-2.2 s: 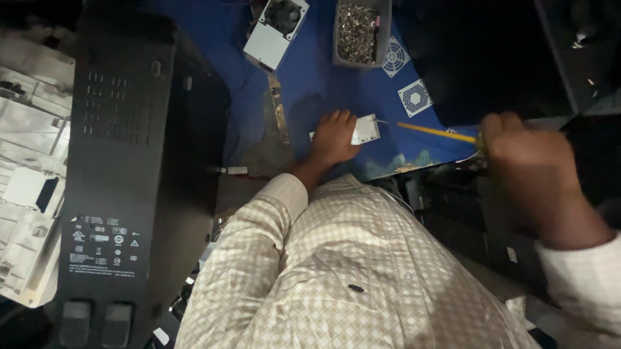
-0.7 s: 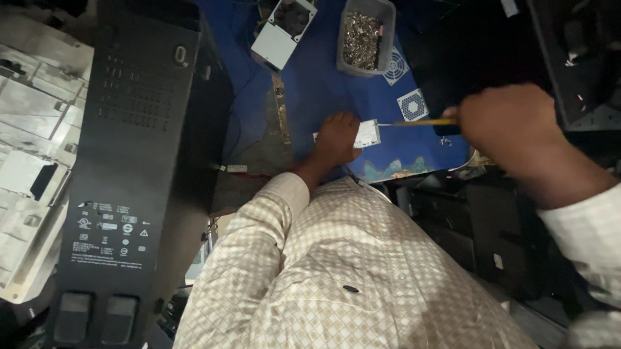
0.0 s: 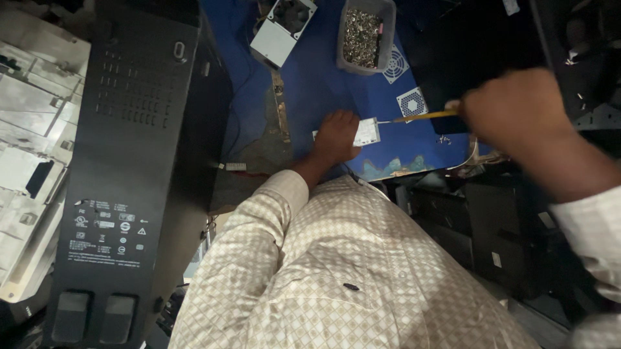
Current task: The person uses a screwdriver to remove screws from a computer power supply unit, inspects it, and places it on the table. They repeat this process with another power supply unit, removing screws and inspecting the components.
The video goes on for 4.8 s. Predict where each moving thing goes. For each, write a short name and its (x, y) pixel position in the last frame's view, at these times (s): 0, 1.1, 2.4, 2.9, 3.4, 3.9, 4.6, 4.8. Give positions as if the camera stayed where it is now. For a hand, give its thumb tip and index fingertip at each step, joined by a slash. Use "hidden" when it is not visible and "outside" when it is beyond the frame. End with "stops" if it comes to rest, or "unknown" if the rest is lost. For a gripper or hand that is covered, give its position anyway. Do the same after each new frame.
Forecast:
long yellow screwdriver: (433, 115) (435, 118) (429, 120) (440, 124) (428, 117) (451, 139) (422, 188) (402, 185)
left hand: (359, 146)/(358, 121) (357, 147)/(358, 122) (358, 145)/(359, 120) (358, 143)/(357, 119) (358, 145)/(358, 122) (355, 149)/(351, 120) (425, 175)/(436, 167) (397, 160)/(401, 162)
right hand: (478, 124)/(494, 123) (460, 130)/(476, 116) (456, 124)/(480, 125) (467, 150)/(481, 124) (456, 130)/(462, 128) (472, 155)/(486, 158) (427, 215)/(415, 223) (427, 192)/(410, 193)

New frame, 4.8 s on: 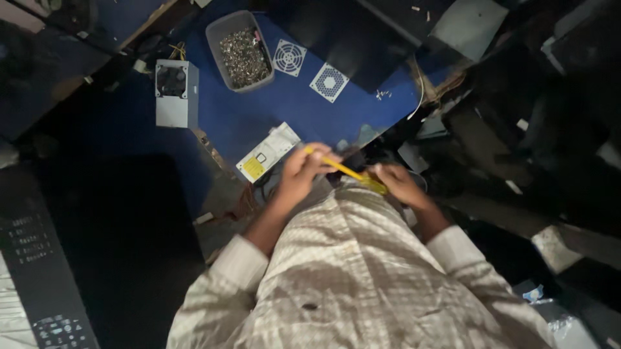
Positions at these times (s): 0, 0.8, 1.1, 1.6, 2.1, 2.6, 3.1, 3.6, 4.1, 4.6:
long yellow screwdriver: (343, 169) (267, 202) (264, 203) (264, 198) (260, 206) (281, 188) (280, 181) (286, 174) stops
left hand: (318, 151)/(329, 148) (253, 205)/(262, 199) (249, 204)/(258, 202) (286, 186)/(289, 182) (287, 194)/(290, 193) (243, 179)/(244, 175) (200, 173)/(202, 167) (209, 165)/(212, 159) (212, 168)/(215, 164) (212, 162)/(214, 159)
right hand: (371, 163)/(362, 168) (373, 95)/(374, 89) (381, 93)/(376, 89) (293, 184)/(292, 180) (281, 198)/(279, 193) (311, 198)/(314, 196) (315, 194)/(308, 190) (321, 187)/(315, 183) (337, 192)/(342, 190) (338, 202)/(325, 182)

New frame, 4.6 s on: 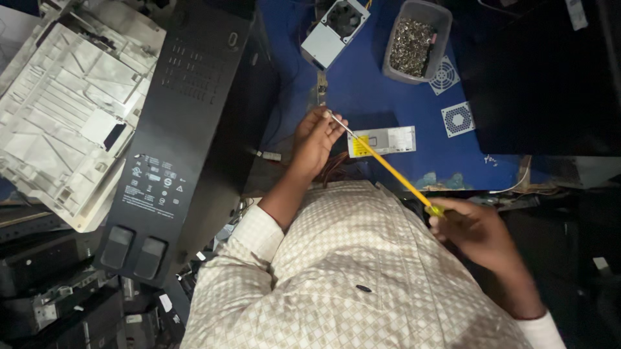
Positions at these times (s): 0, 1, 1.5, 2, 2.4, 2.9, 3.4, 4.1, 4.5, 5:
long yellow screwdriver: (395, 173) (422, 175) (422, 175) (422, 167) (420, 162) (380, 143) (375, 134) (365, 133) (372, 133) hidden
left hand: (327, 114)/(329, 113) (353, 163)/(349, 127) (353, 157)/(350, 132) (355, 159)/(351, 131) (354, 161)/(351, 131) (355, 156)/(351, 130) (357, 157)/(352, 129) (356, 161)/(352, 130) (356, 156)/(350, 128) (349, 147)/(345, 123)
right hand: (433, 227)/(430, 202) (453, 214)/(455, 200) (460, 207)/(464, 189) (459, 196)/(461, 175) (461, 190)/(458, 168) (420, 150)/(423, 147) (407, 150)/(414, 137) (406, 132)/(413, 128) (407, 139)/(414, 140) (328, 136)/(334, 133)

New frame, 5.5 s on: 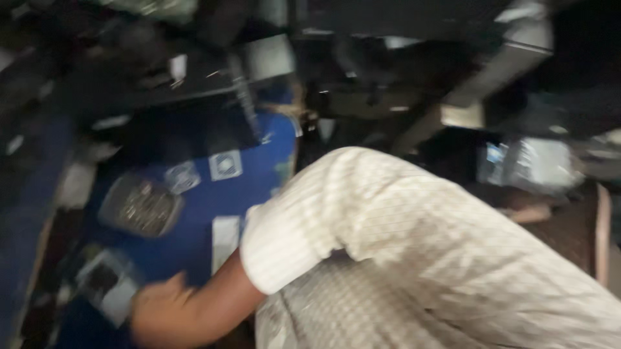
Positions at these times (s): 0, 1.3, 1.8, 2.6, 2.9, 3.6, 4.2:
silver power supply with yellow label: (226, 244) (230, 224) (228, 221) (230, 223) (227, 221) (230, 223) (231, 244)
left hand: (232, 281)/(208, 284) (241, 274)/(214, 276) (240, 273)/(213, 275) (240, 274)/(213, 276) (240, 273)/(213, 274) (241, 275)/(215, 275) (250, 271)/(212, 274)
right hand: (172, 325)/(174, 316) (212, 310)/(213, 301) (205, 293)/(202, 286) (220, 307)/(218, 302) (227, 294)/(220, 291) (215, 304)/(208, 299) (259, 196)/(258, 183)

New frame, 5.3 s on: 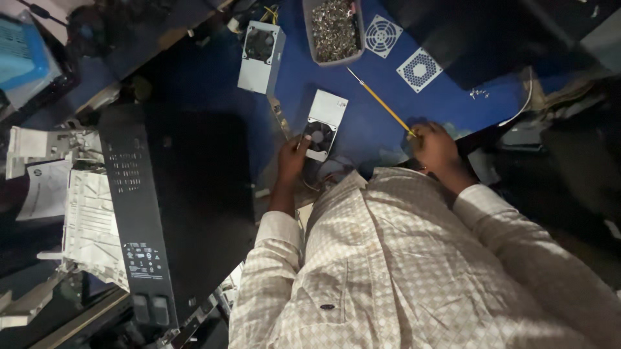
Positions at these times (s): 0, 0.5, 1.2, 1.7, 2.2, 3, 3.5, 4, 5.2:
long yellow screwdriver: (388, 110) (386, 109) (392, 111) (392, 111) (392, 111) (392, 111) (392, 111) (392, 111) (399, 160)
silver power supply with yellow label: (323, 125) (328, 125) (337, 131) (332, 133) stops
left hand: (312, 129)/(313, 135) (315, 128)/(314, 128) (318, 142)/(312, 125) (303, 165)/(297, 155) (301, 169)/(297, 161) (351, 164)/(356, 161) (351, 171)/(355, 166) (349, 164)/(353, 161) (304, 145)/(308, 141)
right hand: (406, 134)/(409, 128) (403, 134)/(407, 124) (448, 111)/(456, 109) (479, 92)/(497, 75) (486, 89)/(488, 81) (367, 168)/(369, 162) (360, 177)/(363, 172) (363, 170)/(371, 157) (443, 171)/(450, 161)

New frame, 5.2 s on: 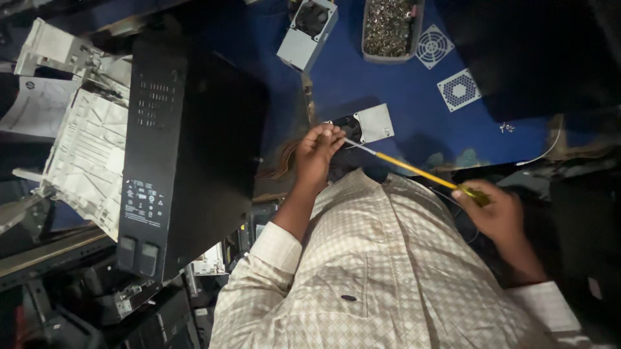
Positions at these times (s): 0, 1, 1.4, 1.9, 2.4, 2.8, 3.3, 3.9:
long yellow screwdriver: (419, 172) (410, 175) (416, 168) (459, 169) (466, 160) (465, 154) (463, 151) (414, 144)
left hand: (328, 132)/(333, 130) (333, 134)/(340, 132) (362, 136)/(369, 131) (341, 145)/(327, 111) (344, 151)/(331, 118) stops
right hand: (457, 193)/(465, 186) (452, 198)/(449, 199) (463, 198)/(460, 197) (500, 194)/(521, 189) (505, 181)/(535, 178) (505, 176)/(531, 171) (498, 170)/(522, 158) (453, 150)/(456, 147)

